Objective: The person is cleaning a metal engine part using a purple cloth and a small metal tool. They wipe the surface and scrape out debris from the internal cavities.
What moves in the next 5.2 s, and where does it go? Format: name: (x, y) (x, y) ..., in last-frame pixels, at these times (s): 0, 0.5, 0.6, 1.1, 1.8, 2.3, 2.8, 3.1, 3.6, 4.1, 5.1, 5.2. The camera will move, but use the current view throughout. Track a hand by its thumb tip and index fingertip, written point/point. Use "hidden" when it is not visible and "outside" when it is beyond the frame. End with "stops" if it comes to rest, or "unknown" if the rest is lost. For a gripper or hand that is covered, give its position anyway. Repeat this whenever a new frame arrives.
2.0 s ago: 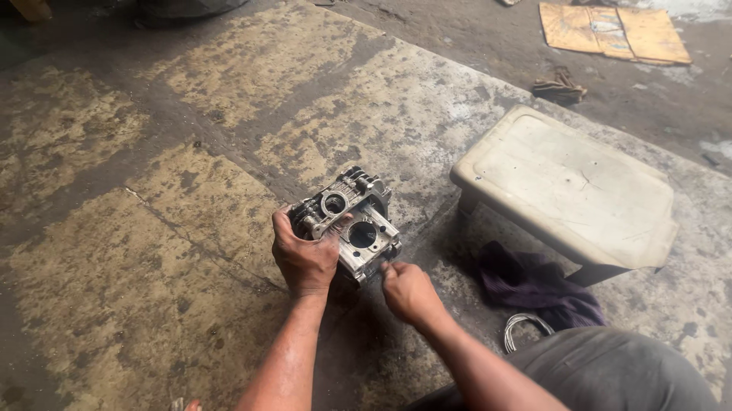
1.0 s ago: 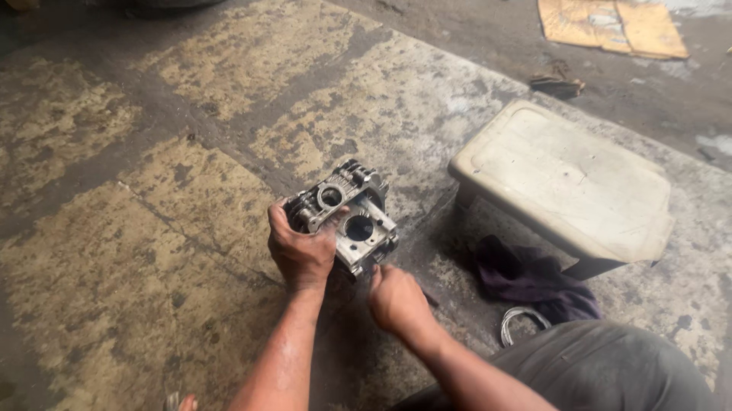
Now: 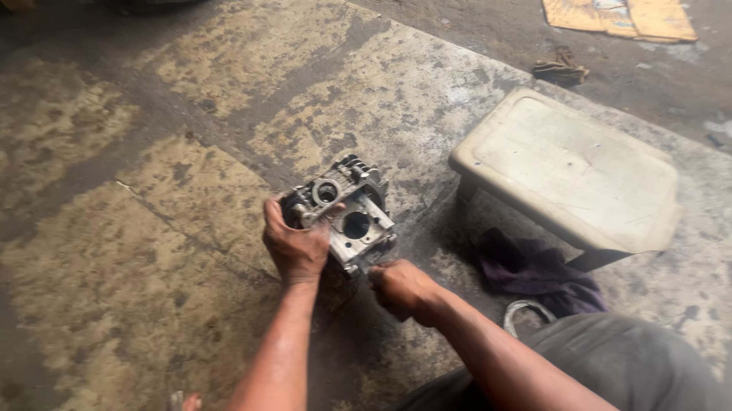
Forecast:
metal engine cylinder head: (342, 215) (344, 216) (342, 214) (327, 213) (331, 216) (325, 213) (326, 217) (329, 225) (329, 223) (330, 224) (326, 239) (323, 238)
long dark flat metal tool: (373, 271) (407, 279) (370, 265) (385, 262) (420, 285) (420, 285) (420, 285) (420, 285) (420, 285) hidden hidden hidden
small metal scraper blade: hidden hidden hidden hidden hidden hidden (414, 238) (403, 231) (386, 176) (369, 192) (398, 223) (400, 226)
left hand: (343, 202)/(293, 203) (346, 203)/(301, 202) (333, 198)/(296, 202) (298, 188)/(277, 201) (308, 190)/(276, 204) (304, 187)/(273, 205) (298, 189)/(265, 208) (287, 196)/(263, 215) (286, 197)/(263, 209) (286, 196)/(267, 207) (324, 238)/(277, 210) (358, 251)/(280, 213)
right hand: (375, 271)/(374, 292) (374, 264)/(377, 285) (367, 266)/(367, 294) (394, 258)/(394, 261) (429, 247)/(428, 240) (438, 251)/(437, 247) (416, 244)/(411, 253) (415, 239)/(411, 235) (397, 173)/(390, 168) (380, 193)/(375, 189) (413, 256)/(418, 248) (403, 237)/(405, 226)

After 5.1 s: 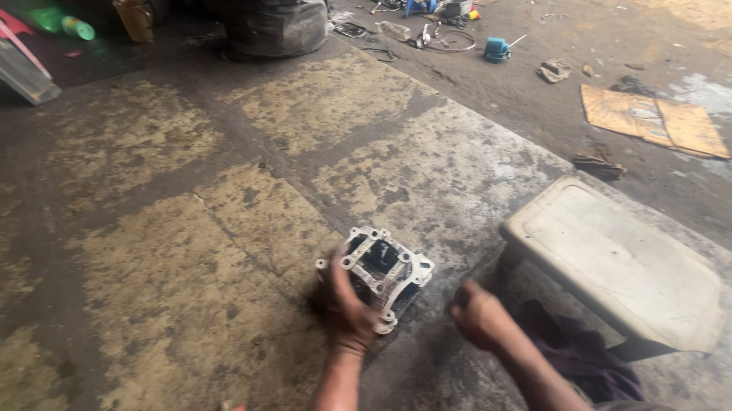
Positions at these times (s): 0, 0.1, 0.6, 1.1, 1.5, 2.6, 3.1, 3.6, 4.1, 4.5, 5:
small metal scraper blade: (441, 273) (443, 276) (396, 262) (386, 257) (408, 262) (394, 265) (395, 261) (396, 266) (392, 283) (394, 265) (380, 278)
left hand: (376, 276)/(332, 243) (406, 293)/(337, 247) (397, 285)/(344, 244) (391, 289)/(343, 247) (393, 291)/(344, 250) (394, 303)/(346, 253) (395, 295)/(346, 251) (393, 292)/(344, 248) stops
right hand: (449, 307)/(452, 300) (445, 287)/(446, 276) (409, 284)/(396, 259) (401, 280)/(391, 259) (413, 274)/(415, 274) (395, 273)/(389, 266) (408, 272)/(394, 258) (400, 275)/(392, 273) (406, 301)/(408, 301) (406, 280)/(391, 266) (388, 295)/(378, 281)

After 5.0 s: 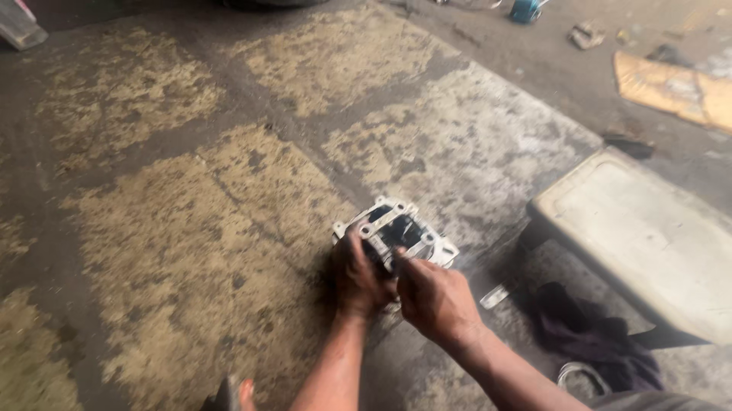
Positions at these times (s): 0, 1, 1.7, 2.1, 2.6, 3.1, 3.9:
purple cloth: (590, 335) (590, 335) (590, 335) (590, 335) (590, 335) (546, 313) (540, 247)
left hand: (411, 265)/(360, 219) (406, 263)/(362, 223) (407, 260)/(363, 223) (410, 271)/(362, 224) (407, 263)/(360, 223) (404, 267)/(356, 219) (403, 271)/(346, 225)
right hand: (406, 274)/(395, 259) (410, 277)/(392, 263) (415, 269)/(396, 259) (408, 278)/(393, 264) (410, 283)/(390, 264) (537, 310)/(535, 297) (501, 233)/(494, 215)

